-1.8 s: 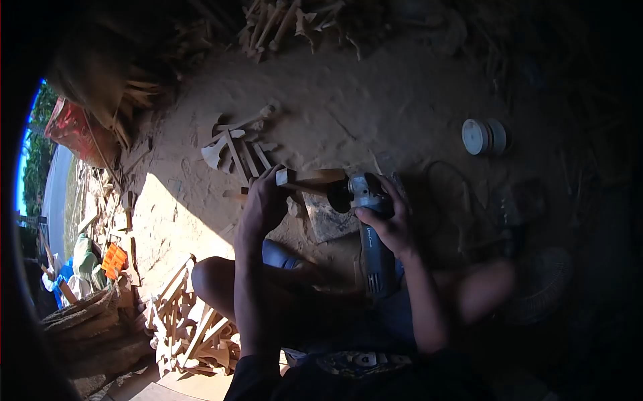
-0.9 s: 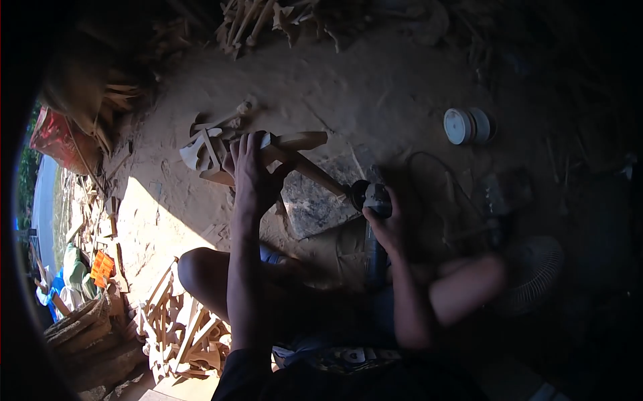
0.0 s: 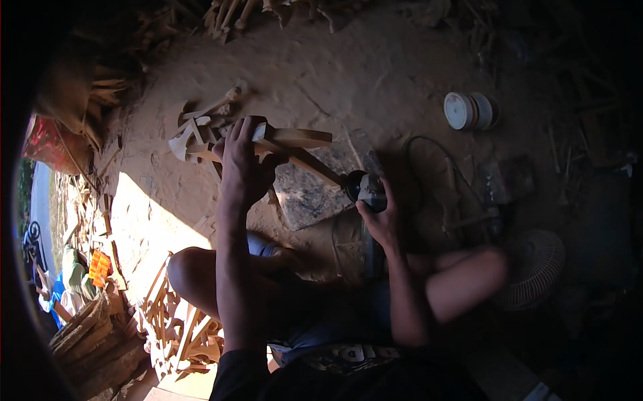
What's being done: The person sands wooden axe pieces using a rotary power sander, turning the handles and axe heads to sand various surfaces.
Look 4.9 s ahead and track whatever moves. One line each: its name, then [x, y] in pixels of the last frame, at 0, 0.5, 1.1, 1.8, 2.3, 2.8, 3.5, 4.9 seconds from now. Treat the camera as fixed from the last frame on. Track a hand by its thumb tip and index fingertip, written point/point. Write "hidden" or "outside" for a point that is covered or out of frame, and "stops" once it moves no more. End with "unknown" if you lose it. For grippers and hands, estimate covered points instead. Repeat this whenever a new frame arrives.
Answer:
wooden axe: [291, 152] [293, 154] [293, 153] [294, 152] [286, 153] [261, 170] [261, 169] [264, 192]
rotary power sander: [372, 216] [372, 212] [370, 212] [372, 210] [382, 209] [375, 209] [361, 211] [324, 204]
left hand: [283, 156]/[266, 123] [284, 161]/[270, 124] [287, 157]/[275, 123] [287, 158]/[277, 122] [290, 141]/[251, 114] [236, 158]/[210, 153] [233, 154]/[207, 152] [233, 188]/[237, 191]
right hand: [358, 204]/[379, 179] [358, 199]/[378, 174] [356, 202]/[376, 174] [359, 199]/[379, 172] [369, 196]/[392, 171] [361, 200]/[382, 174] [345, 207]/[364, 176] [317, 209]/[312, 173]

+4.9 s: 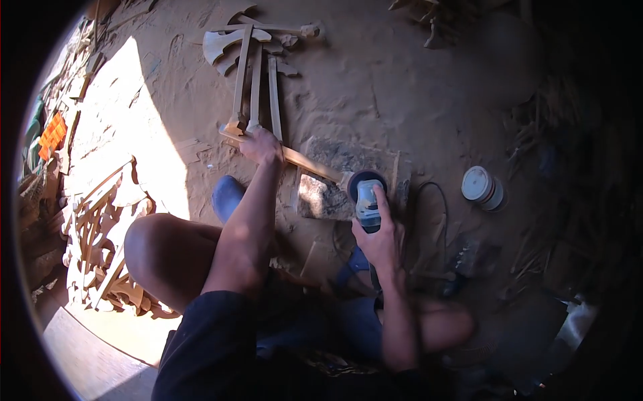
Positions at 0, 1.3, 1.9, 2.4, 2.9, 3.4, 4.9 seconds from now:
wooden axe: [283, 153] [283, 166] [283, 167] [283, 158] [281, 161] [265, 172] [249, 154]
rotary power sander: [370, 221] [389, 221] [383, 217] [378, 229] [390, 233] [406, 249] [372, 220]
left hand: [254, 130]/[253, 134] [250, 145]/[254, 146] [248, 147]/[252, 147] [253, 136]/[255, 139] [250, 136]/[251, 140] [237, 166]/[240, 171] [214, 141]/[229, 145]
right hand: [358, 220]/[376, 184] [380, 212]/[405, 185] [371, 210]/[395, 180] [370, 219]/[397, 199] [382, 223]/[411, 205] [420, 233]/[440, 215] [361, 211]/[390, 185]

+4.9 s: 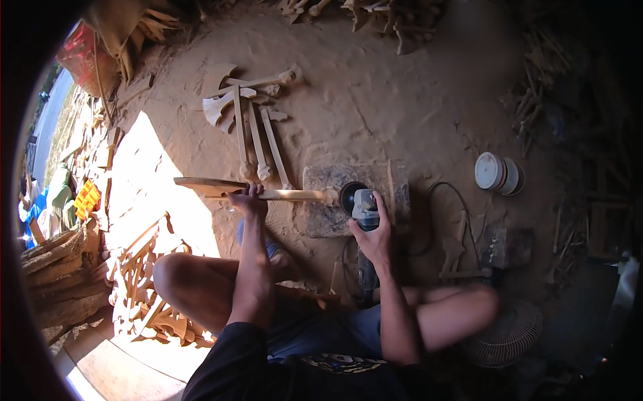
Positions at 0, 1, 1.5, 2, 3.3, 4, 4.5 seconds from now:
wooden axe: [256, 193] [274, 172] [280, 175] [285, 174] [261, 184] [261, 190] [260, 210]
rotary power sander: [366, 227] [361, 232] [369, 230] [369, 228] [370, 235] [373, 237] [361, 235]
left hand: [225, 188]/[238, 189] [254, 157]/[260, 149] [269, 155]/[271, 154] [283, 154]/[281, 167] [264, 162]/[266, 169] [260, 170]/[262, 175] [256, 201]/[259, 201]
right hand: [353, 221]/[375, 191] [349, 229]/[370, 197] [355, 225]/[378, 194] [355, 222]/[378, 192] [356, 234]/[377, 202] [359, 236]/[380, 205] [349, 237]/[367, 202]

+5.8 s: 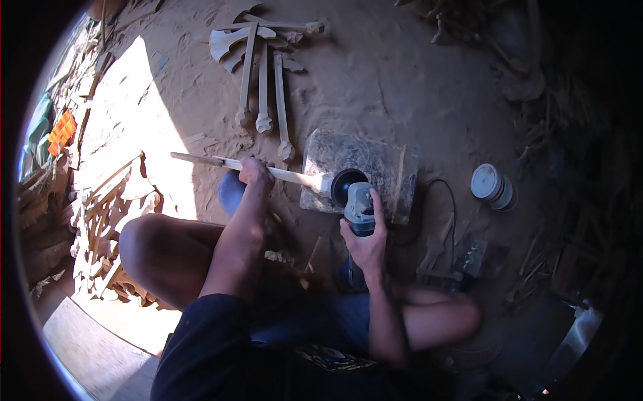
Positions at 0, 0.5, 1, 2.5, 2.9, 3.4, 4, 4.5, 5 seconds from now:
wooden axe: [251, 168] [262, 176] [257, 177] [246, 133] [257, 131] [263, 139] [248, 141] [230, 130] [231, 122]
rotary power sander: [359, 223] [373, 226] [365, 226] [399, 258] [384, 275] [387, 280] [380, 280] stops
left hand: [248, 159]/[252, 158] [243, 158]/[246, 171] [248, 157]/[251, 168] [254, 115]/[243, 135] [272, 121]/[265, 129] [277, 124]/[270, 136] [263, 124]/[261, 132] [256, 122]/[255, 131] [262, 121]/[261, 133]
right hand: [344, 222]/[373, 190] [361, 219]/[391, 194] [350, 224]/[379, 197] [385, 253]/[435, 217] [359, 283]/[411, 232] [358, 284]/[414, 236] [350, 281]/[409, 239] [355, 286]/[402, 234] [355, 279]/[408, 234]

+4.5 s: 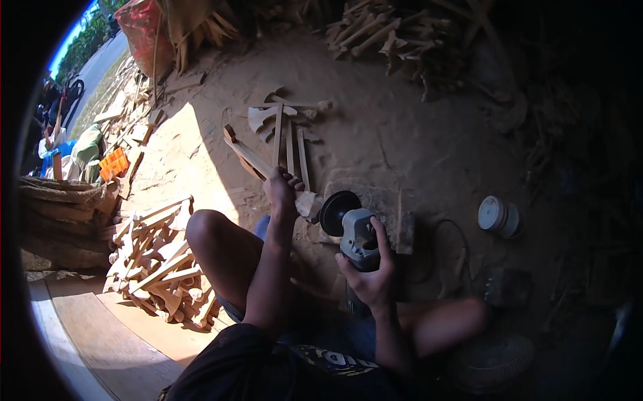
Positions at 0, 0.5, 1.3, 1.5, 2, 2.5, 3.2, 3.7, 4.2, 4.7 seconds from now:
wooden axe: [266, 170] [267, 163] [274, 162] [310, 148] [379, 235] [372, 233] [360, 184] [350, 227] [341, 233] [343, 232]
rotary power sander: [360, 252] [361, 251] [374, 250] [408, 247] [433, 257] [428, 259] [448, 272] [433, 257] [378, 237] [370, 233]
left hand: [282, 167]/[282, 172] [286, 164]/[285, 171] [295, 168]/[294, 174] [316, 186]/[309, 172] [339, 222]/[332, 210] [328, 232]/[323, 218] [348, 229]/[338, 239] [357, 265]/[353, 273] [342, 276]/[336, 271] [343, 276]/[339, 271]
right hand: [341, 258]/[371, 218] [342, 254]/[374, 217] [357, 250]/[389, 216] [402, 240]/[433, 218] [436, 244]/[469, 226] [437, 241]/[465, 232] [474, 260]/[466, 248] [439, 241]/[474, 234] [366, 233]/[394, 208] [356, 229]/[385, 202]

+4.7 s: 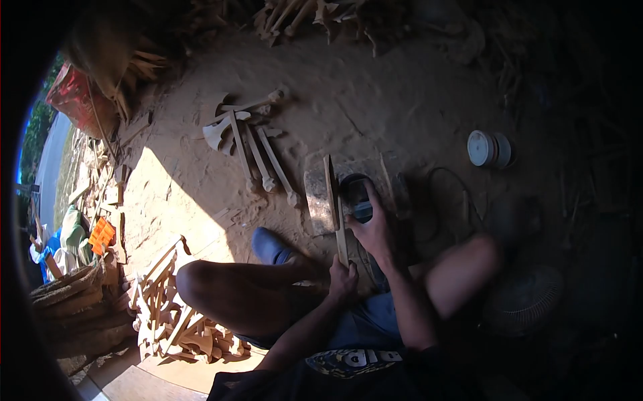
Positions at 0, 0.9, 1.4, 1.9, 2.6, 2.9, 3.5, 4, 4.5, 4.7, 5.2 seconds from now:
wooden axe: [338, 219] [337, 219] [342, 220] [326, 200] [293, 206] [293, 204] [294, 203] [296, 195] [298, 187] [299, 179] [307, 171]
rotary power sander: [364, 216] [363, 211] [397, 215] [412, 211] [371, 219] [366, 220] [366, 220] [370, 221] [374, 221] [368, 223] [358, 233]
left hand: [353, 262]/[347, 258] [353, 262]/[347, 260] [329, 211]/[308, 199] [312, 154]/[307, 153] [332, 205]/[324, 194] [329, 201]/[324, 190] [334, 199]/[322, 191] [333, 207]/[329, 191] [325, 193]/[325, 173] [314, 188]/[316, 183] [319, 200]/[315, 193]
right hand: [347, 216]/[368, 178] [345, 207]/[367, 170] [381, 211]/[407, 178] [398, 205]/[422, 176] [355, 213]/[373, 178] [351, 217]/[367, 180] [353, 218]/[370, 183] [355, 218]/[370, 181] [360, 222]/[376, 184] [358, 225]/[371, 186] [344, 238]/[352, 198]

